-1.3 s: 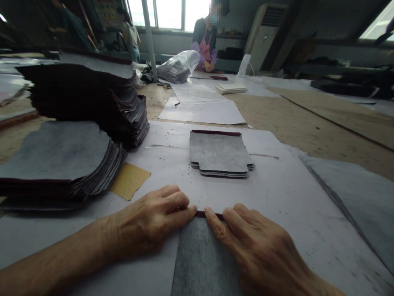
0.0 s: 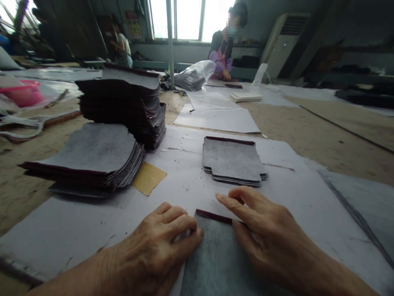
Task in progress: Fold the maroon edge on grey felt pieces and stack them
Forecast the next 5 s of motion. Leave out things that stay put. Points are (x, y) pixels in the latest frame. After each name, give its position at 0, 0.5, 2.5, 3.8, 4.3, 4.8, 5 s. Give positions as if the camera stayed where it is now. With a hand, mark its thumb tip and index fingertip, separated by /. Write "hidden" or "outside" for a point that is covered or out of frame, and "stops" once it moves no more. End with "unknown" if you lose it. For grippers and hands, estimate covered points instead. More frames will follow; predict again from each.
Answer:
grey felt piece with maroon edge: (220, 261) (210, 265) (275, 221) (210, 164) (220, 161) stops
right hand: (240, 219)/(213, 199) (226, 240)/(200, 214) outside (253, 141)/(253, 145) (281, 189)/(279, 182) outside outside

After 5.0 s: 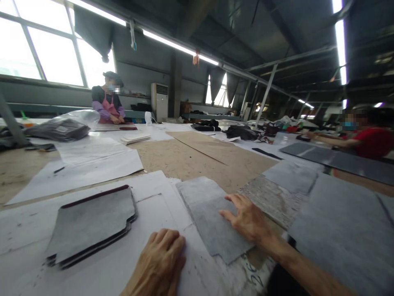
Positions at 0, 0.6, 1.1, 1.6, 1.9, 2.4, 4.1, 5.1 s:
grey felt piece with maroon edge: hidden hidden hidden hidden hidden (219, 226) hidden outside
stack of flat grey felt pieces: (212, 215) (218, 215) (227, 190) (214, 228) (212, 228) (211, 221) stops
left hand: (182, 257)/(188, 245) (178, 258)/(186, 251) (178, 255)/(184, 254) (169, 236)/(171, 229) (171, 243)/(173, 231) (168, 245)/(171, 236) (176, 229)/(181, 227) outside
right hand: (223, 207)/(225, 198) (218, 191)/(221, 194) (227, 170)/(221, 159) (212, 191)/(213, 191) (218, 195)/(221, 193) (217, 264)/(217, 251) unknown

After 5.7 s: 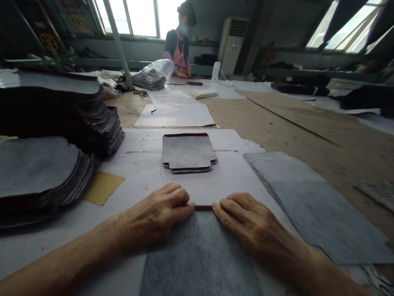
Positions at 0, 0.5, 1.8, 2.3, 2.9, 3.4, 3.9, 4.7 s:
grey felt piece with maroon edge: (198, 257) (200, 255) (189, 260) (183, 256) (179, 243) (175, 243) (174, 245) (175, 241)
left hand: (180, 210)/(197, 212) (179, 209)/(197, 212) (180, 211)/(198, 214) (161, 205)/(179, 209) (159, 208)/(176, 209) (151, 207)/(167, 209) (145, 203)/(163, 205) (132, 220)/(141, 229)
right hand: (226, 217)/(212, 208) (234, 220)/(220, 211) (211, 216)/(197, 215) (207, 217)/(189, 206) (187, 217)/(174, 213) (187, 216)/(171, 206) (179, 214)/(166, 213) (179, 212)/(156, 203)

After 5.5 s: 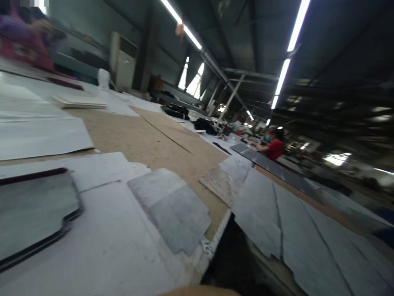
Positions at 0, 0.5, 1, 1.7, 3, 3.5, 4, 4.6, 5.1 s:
grey felt piece with maroon edge: hidden hidden outside outside (6, 216) stops
grey felt piece with maroon edge: (180, 218) (180, 218) (180, 218) (180, 218) (180, 218) (180, 218) (199, 214) (231, 196) (265, 178)

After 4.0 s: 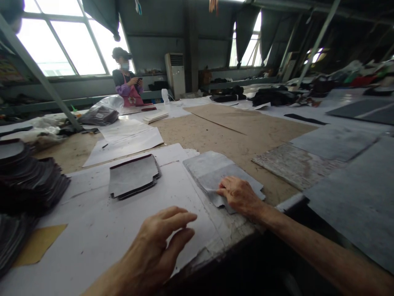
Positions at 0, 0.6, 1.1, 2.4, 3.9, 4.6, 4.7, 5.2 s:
grey felt piece with maroon edge: (231, 183) (257, 160) (293, 130) (128, 246) (128, 242) (121, 247) (119, 249) (111, 249)
left hand: (189, 230)/(202, 217) (207, 195)/(208, 188) (201, 190)/(203, 183) (135, 215)/(148, 211) (138, 219)/(148, 216) (139, 218)/(149, 215) (138, 219)/(149, 215) (116, 223)/(131, 219)

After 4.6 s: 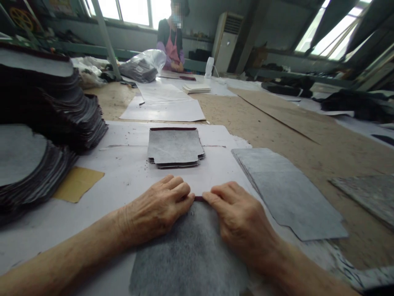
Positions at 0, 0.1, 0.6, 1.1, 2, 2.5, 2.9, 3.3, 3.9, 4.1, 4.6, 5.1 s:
grey felt piece with maroon edge: (188, 251) (185, 252) (180, 247) (170, 247) (172, 236) (171, 242) (175, 238) (175, 222) (185, 186) (180, 158) (177, 148) (176, 147)
left hand: (187, 204)/(196, 203) (187, 205)/(196, 202) (161, 198)/(178, 201) (152, 201)/(171, 200) (124, 205)/(144, 205) (129, 210)/(131, 218) (146, 201)/(157, 194) (150, 196)/(154, 201) (152, 141)/(146, 158) (159, 125)/(157, 135) (159, 124)/(162, 129) unknown
right hand: (221, 200)/(207, 197) (213, 207)/(200, 204) (215, 207)/(193, 196) (183, 207)/(176, 209) (189, 209)/(158, 194) (190, 206)/(151, 198) (193, 196)/(187, 196) (194, 194)/(191, 198) (216, 143)/(223, 150) (202, 127)/(205, 132) (192, 124)/(195, 125) (242, 140)/(240, 143)

